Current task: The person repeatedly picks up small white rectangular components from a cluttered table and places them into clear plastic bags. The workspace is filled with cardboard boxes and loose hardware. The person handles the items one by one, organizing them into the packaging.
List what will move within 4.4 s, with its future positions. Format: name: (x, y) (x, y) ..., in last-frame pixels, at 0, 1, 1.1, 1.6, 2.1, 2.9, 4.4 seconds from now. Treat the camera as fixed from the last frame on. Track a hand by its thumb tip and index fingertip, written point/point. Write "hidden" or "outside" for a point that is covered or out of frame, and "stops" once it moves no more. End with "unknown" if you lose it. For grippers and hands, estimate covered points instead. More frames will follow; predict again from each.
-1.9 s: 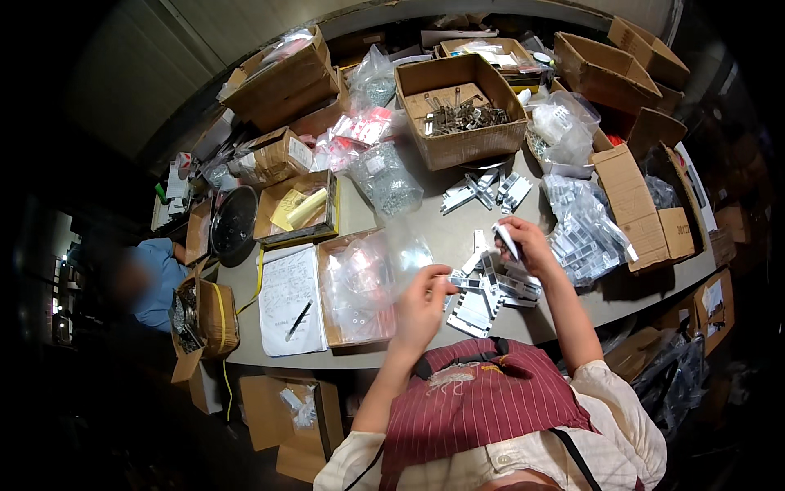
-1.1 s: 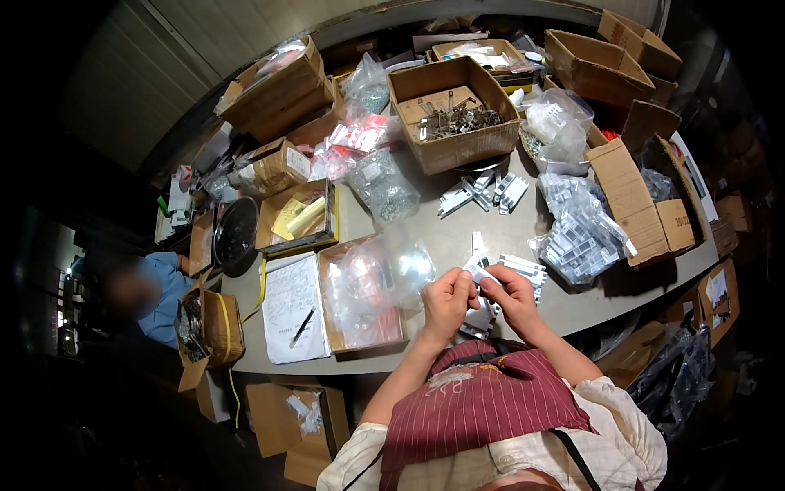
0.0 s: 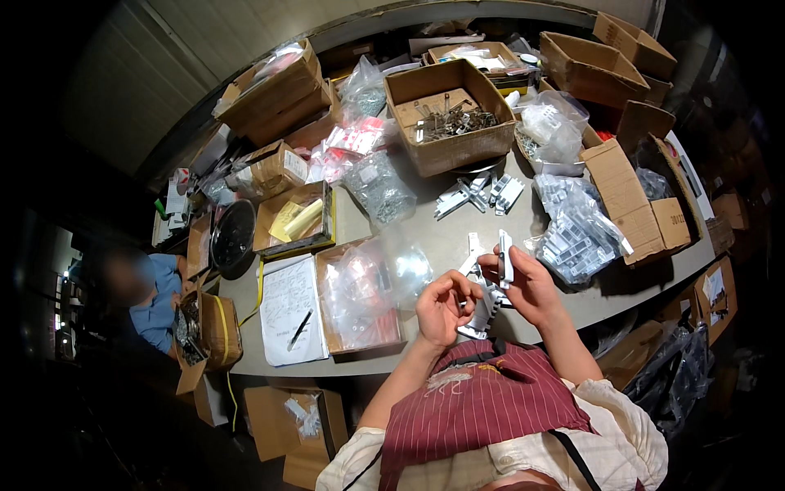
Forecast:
small bunch of white rectangular components: (504, 258) (486, 284) (496, 279) (517, 264) (517, 264) hidden hidden
stack of white rectangular components: (507, 193) (507, 193) (507, 193) (504, 194) (502, 222) (484, 282) (493, 270)
left hand: (449, 279)/(462, 289) (484, 302)/(475, 311) (471, 298)/(463, 308) (375, 266)/(370, 266) (349, 279)/(355, 269) (469, 279)/(456, 265) (467, 315)/(465, 330)
right hand: (517, 248)/(497, 251) (484, 286)/(481, 283) (493, 279)/(494, 278) (515, 204)/(510, 183) (503, 236)/(517, 229) (486, 257)/(472, 271) (499, 253)/(479, 258)

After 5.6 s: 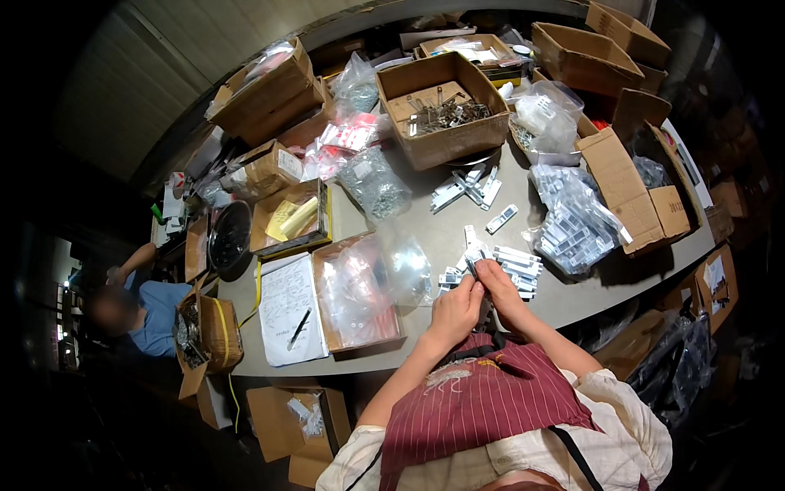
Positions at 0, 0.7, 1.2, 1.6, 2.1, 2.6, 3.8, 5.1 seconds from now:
stack of white rectangular components: (476, 264) (481, 264) (493, 267) (494, 270) (489, 280) (486, 288) (500, 265) (488, 270)
left hand: (481, 286)/(473, 292) (440, 264)/(456, 281) (461, 281)/(469, 291) (442, 265)/(457, 276) (479, 279)/(466, 267) (470, 285)/(459, 279) (420, 251)/(413, 228) (469, 297)/(466, 289)
right hand: (481, 266)/(470, 268) (483, 268)/(475, 267) (504, 249)/(484, 256) (505, 248)/(482, 259) (496, 257)/(480, 272) (487, 266)/(473, 280) (507, 245)/(485, 260) (500, 249)/(474, 261)

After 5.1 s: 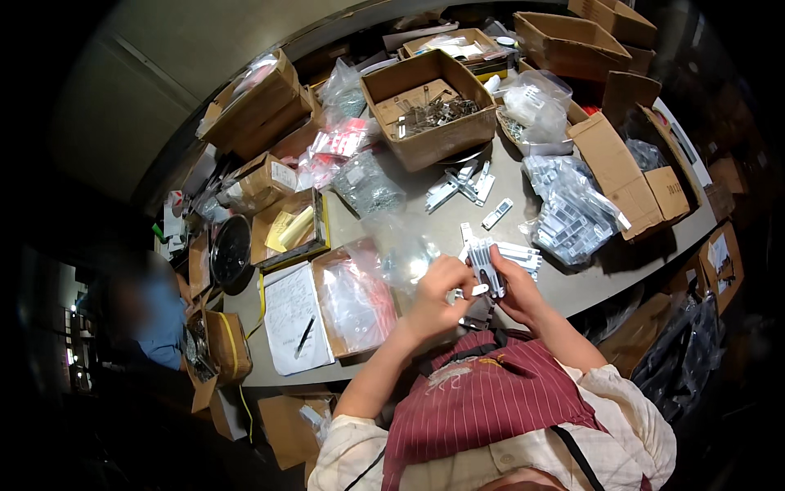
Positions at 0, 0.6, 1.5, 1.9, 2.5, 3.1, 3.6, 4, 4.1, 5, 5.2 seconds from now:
stack of white rectangular components: (486, 268) (489, 266) (488, 271) (486, 275) (481, 286) (501, 243) (506, 242) (514, 251) (514, 251) hidden hidden
white rectangular component: (497, 214) (497, 214) (497, 214) (497, 214) (497, 214) (497, 214) (497, 214) (498, 214) (492, 205) (503, 244) (498, 244)
left hand: (468, 295)/(464, 289) (482, 285)/(475, 290) (488, 293)/(479, 270) (487, 298)/(481, 276) (481, 310)/(469, 294) (355, 240)/(356, 238) (399, 237)/(403, 230) (380, 227)/(390, 220) (381, 244)/(391, 235) (433, 273)/(444, 284) (458, 269)/(472, 274)
right hand: (496, 245)/(471, 260) (498, 248)/(478, 257) (500, 250)/(477, 258) (495, 256)/(476, 263) (485, 265)/(468, 278) (513, 224)/(488, 231) (500, 237)/(504, 231) (505, 214)/(499, 205) (501, 209)/(502, 201) (509, 220)/(500, 238) (501, 226)/(492, 238)

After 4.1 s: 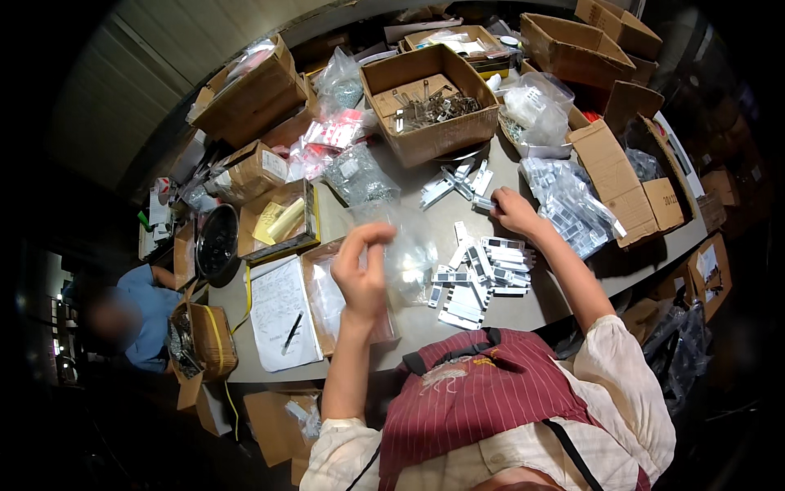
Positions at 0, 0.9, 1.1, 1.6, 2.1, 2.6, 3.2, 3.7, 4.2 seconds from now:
white rectangular component: (487, 205) (505, 250) (501, 250) (476, 255) hidden hidden hidden hidden hidden
bunch of white rectangular components: (481, 180) (481, 180) (481, 180) (481, 180) (481, 180) (472, 182) hidden hidden (480, 257)
left hand: (375, 244)/(386, 235) (429, 276)/(440, 287) (452, 270)/(466, 276) (472, 295)/(466, 296) (369, 230)/(364, 230) (372, 210)/(380, 217) (377, 302)/(371, 296) (388, 223)/(389, 213) (470, 260)/(459, 257)
right hand: (494, 209)/(495, 201) (505, 222)/(496, 240) (498, 229)/(487, 239) (476, 252)/(466, 248) (490, 212)/(493, 209) (482, 186)/(474, 168) (499, 192)/(483, 177) (494, 203)/(495, 194) (489, 248)/(474, 253)

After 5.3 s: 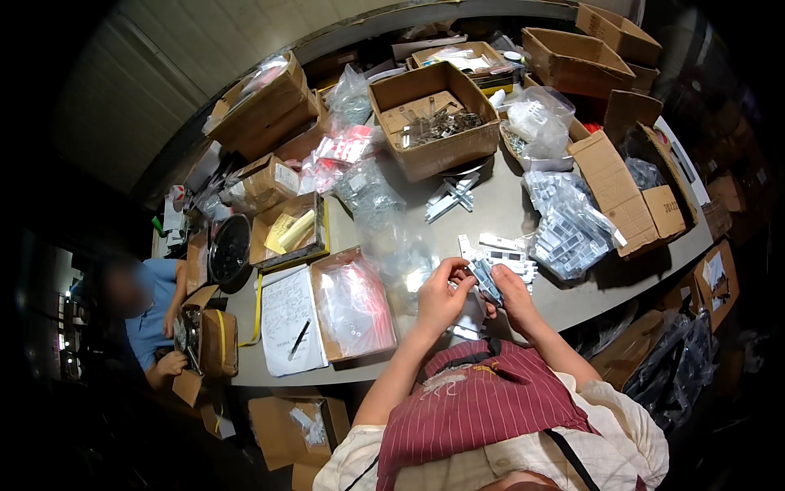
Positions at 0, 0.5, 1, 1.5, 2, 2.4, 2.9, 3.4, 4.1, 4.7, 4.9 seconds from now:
bunch of white rectangular components: (486, 281) (494, 271) (485, 277) (483, 283) (491, 273) (487, 275) (482, 267) (497, 273) (483, 274) (496, 252) (497, 248)
left hand: (470, 279)/(465, 265) (460, 276)/(454, 278) (492, 301)/(487, 310) (489, 318)/(485, 324) (389, 240)/(392, 244) (469, 275)/(470, 255) (479, 274)/(471, 277) (443, 272)/(455, 288) (488, 292)/(476, 294) (390, 220)/(389, 227) (400, 237)/(397, 242)
right hand: (496, 269)/(484, 279) (502, 261)/(489, 265) (497, 267)/(485, 269) (489, 271)/(486, 273) (501, 258)/(490, 262) (497, 263)/(483, 261) (489, 272)/(482, 265) (507, 260)/(493, 259) (490, 273)/(479, 270) (494, 252)/(488, 243) (480, 226)/(477, 217)

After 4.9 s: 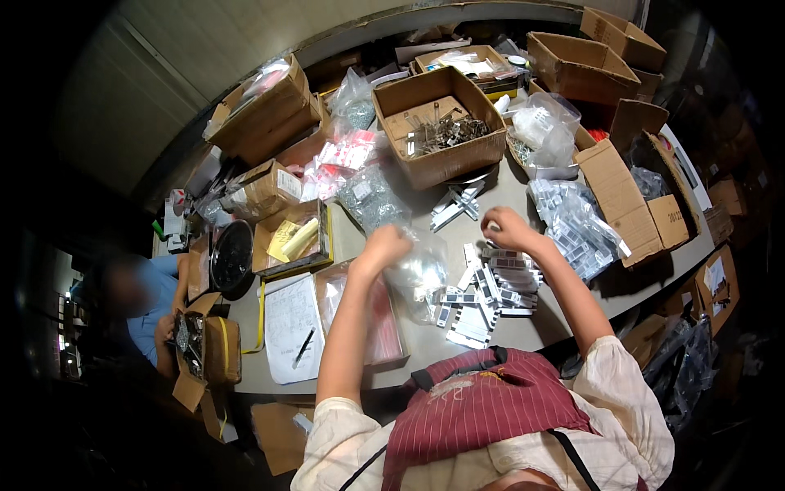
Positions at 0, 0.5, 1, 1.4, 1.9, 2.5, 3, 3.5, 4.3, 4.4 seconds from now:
bunch of white slotted components: (469, 195) (472, 199) (476, 231) (493, 272) (494, 293) (499, 315) (498, 299) (501, 287) (487, 290) (487, 291)
left hand: (407, 245)/(404, 250) (416, 270)/(413, 270) (421, 247)/(422, 241) (478, 272)/(465, 259) (475, 291)/(459, 286) (483, 305)/(464, 299) (456, 326)/(447, 322) (405, 252)/(393, 253) (495, 315)/(476, 305) (494, 317)/(476, 307)
right hand: (487, 234)/(485, 225) (489, 209)/(476, 189) (483, 236)/(469, 232) (492, 264)/(472, 253) (492, 280)/(469, 276) (485, 288)/(485, 313) (492, 268)/(475, 295) (501, 259)/(484, 279) (487, 264)/(474, 276) (486, 266)/(474, 277)

